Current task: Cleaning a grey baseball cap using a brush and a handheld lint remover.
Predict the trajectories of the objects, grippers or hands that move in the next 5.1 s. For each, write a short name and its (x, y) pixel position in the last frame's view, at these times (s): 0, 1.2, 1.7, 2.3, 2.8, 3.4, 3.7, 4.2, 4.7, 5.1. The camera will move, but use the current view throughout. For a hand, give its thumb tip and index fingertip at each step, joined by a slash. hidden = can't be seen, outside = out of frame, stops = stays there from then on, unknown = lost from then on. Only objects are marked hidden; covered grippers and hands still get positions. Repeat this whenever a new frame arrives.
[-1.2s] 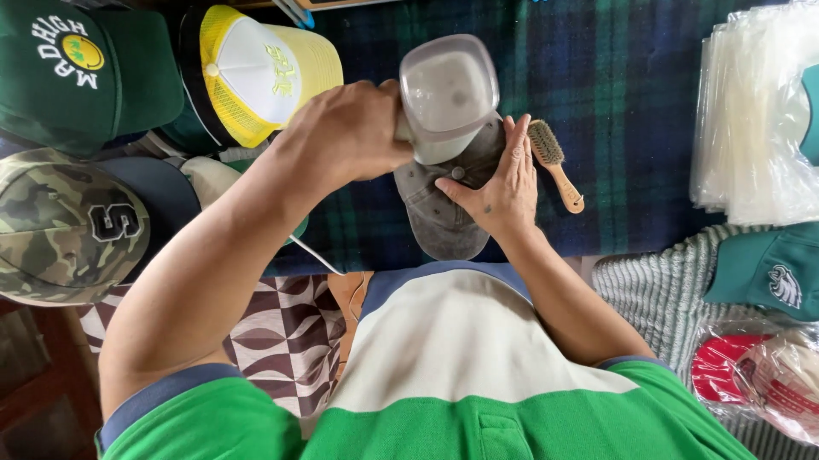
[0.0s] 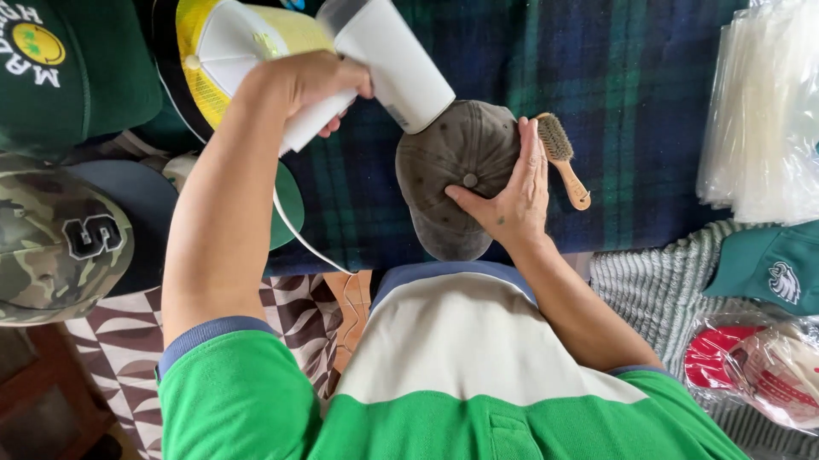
grey baseball cap: (458, 172) (457, 176) (458, 196) (454, 180) (455, 182) (462, 184) (456, 188) (463, 183) (461, 179) (465, 148)
white handheld lint remover: (381, 66) (334, 133) (471, 109) (355, 216) (347, 214) (402, 236) (366, 244) (320, 154) (317, 161) (317, 161)
left hand: (367, 94)/(349, 107) (334, 169)/(321, 171) (436, 166)/(413, 136) (359, 218)/(351, 199) (360, 245)/(352, 231) (406, 269)/(372, 231) (384, 269)/(335, 254) (339, 177)/(331, 183) (404, 178)/(398, 155) (405, 148)/(399, 120)
right hand: (450, 186)/(529, 123) (446, 190)/(520, 121) (446, 195)/(505, 125) (447, 197)/(511, 128) (469, 187)/(513, 123) (473, 137)/(469, 102) (480, 140)/(479, 104) (522, 174)/(534, 140) (512, 167)/(505, 141) (517, 133)/(517, 103)

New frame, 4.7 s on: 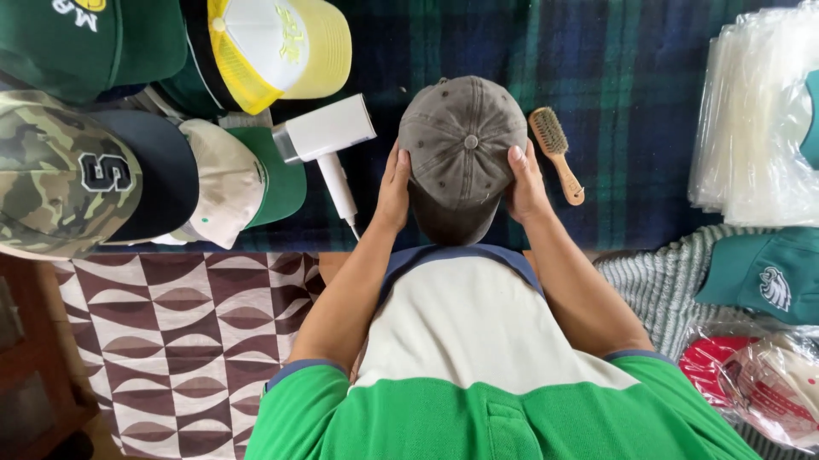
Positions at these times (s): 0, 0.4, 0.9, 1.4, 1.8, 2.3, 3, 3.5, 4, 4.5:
grey baseball cap: (461, 156) (466, 120) (462, 44) (471, 94) (453, 174) (453, 179) (455, 185) (467, 190) (471, 185) (461, 179)
left hand: (407, 148)/(403, 132) (408, 111)/(406, 94) (397, 34)/(402, 34) (400, 105)/(392, 97) (395, 187)/(396, 149) (426, 160)/(424, 129) (407, 134)/(409, 143) (402, 170)/(413, 171) (412, 159)/(416, 146) (398, 153)/(419, 154)
right hand: (509, 142)/(505, 124) (515, 104)/(517, 84) (520, 10)/(523, 18) (535, 82)/(591, 21) (497, 166)/(516, 129) (489, 154)/(485, 137) (506, 138)/(505, 147) (511, 172)/(492, 172) (527, 154)/(484, 159) (560, 148)/(497, 147)

